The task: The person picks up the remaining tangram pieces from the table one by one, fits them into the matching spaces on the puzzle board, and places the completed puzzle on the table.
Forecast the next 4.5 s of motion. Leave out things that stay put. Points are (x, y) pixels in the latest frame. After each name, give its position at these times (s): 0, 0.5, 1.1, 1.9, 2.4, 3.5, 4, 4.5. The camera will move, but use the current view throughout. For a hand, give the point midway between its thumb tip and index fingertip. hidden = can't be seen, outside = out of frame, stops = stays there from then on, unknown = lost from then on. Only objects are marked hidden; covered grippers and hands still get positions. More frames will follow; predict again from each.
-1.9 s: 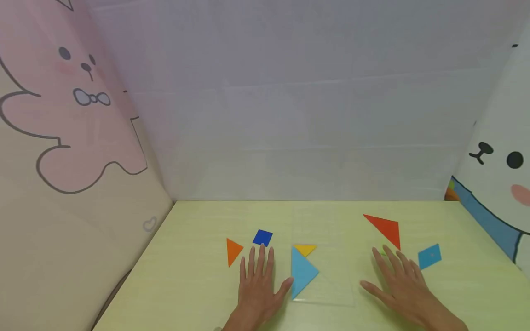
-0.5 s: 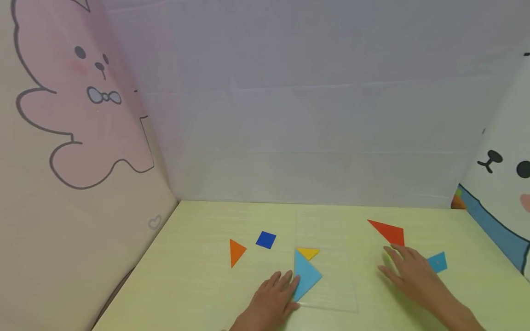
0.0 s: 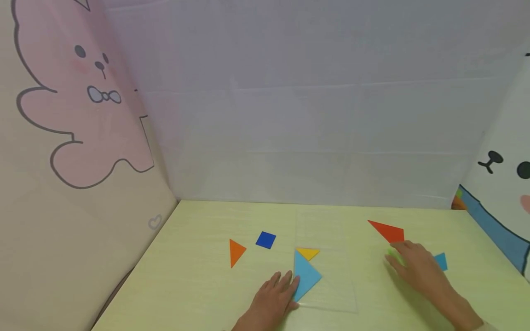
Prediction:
right hand: (387, 253) (392, 248) (399, 238) (403, 233) (401, 234) (394, 235) stops

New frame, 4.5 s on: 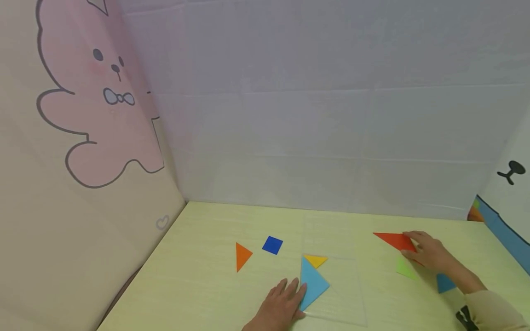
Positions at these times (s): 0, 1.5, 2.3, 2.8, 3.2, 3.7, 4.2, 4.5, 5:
large red triangle tangram piece: (401, 243) (401, 243) (401, 242) (391, 245) (383, 251) (374, 260) (367, 270) (362, 276) (355, 288)
right hand: (403, 243) (404, 241) (403, 235) (393, 239) (385, 244) (376, 252) (368, 260) (363, 265) (354, 276)

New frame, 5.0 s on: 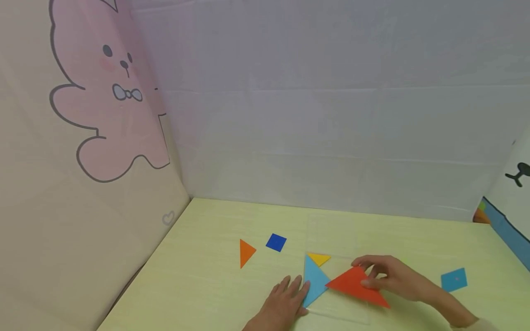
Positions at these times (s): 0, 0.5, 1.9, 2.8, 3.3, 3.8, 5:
large red triangle tangram piece: (359, 286) (352, 295) (339, 302) stops
right hand: (358, 275) (352, 283) (338, 291) (333, 293) (332, 293) (333, 295) (333, 309)

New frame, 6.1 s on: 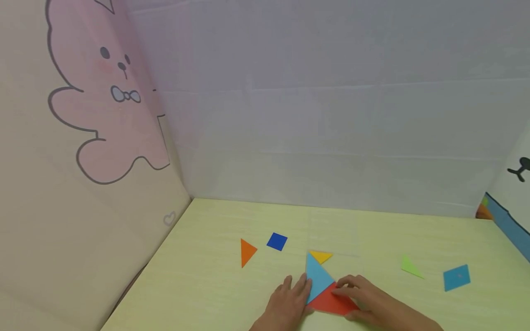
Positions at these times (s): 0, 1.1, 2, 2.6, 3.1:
right hand: (337, 310) (347, 303) (379, 279) (394, 272) (409, 267)

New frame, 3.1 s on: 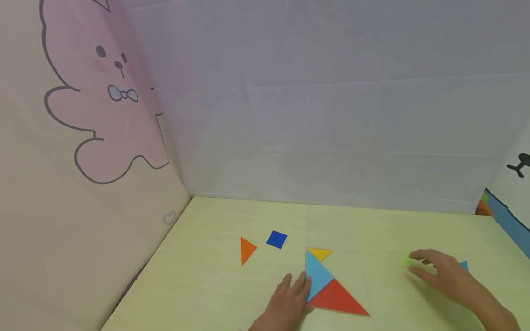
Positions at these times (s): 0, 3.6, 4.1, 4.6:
blue parallelogram tangram piece: (464, 267) hidden hidden (450, 269)

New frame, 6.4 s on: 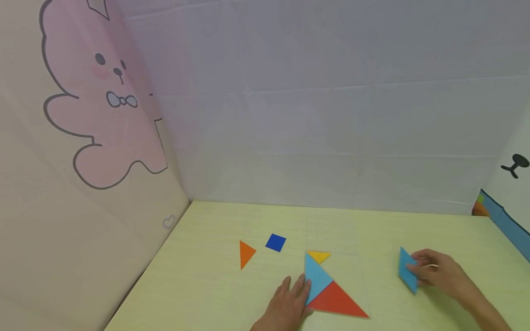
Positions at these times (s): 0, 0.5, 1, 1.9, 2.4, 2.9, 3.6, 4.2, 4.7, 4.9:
blue parallelogram tangram piece: (408, 270) (396, 271) (383, 275) (364, 282) (360, 288) stops
right hand: (408, 262) (396, 263) (382, 267) (362, 278) (357, 282) stops

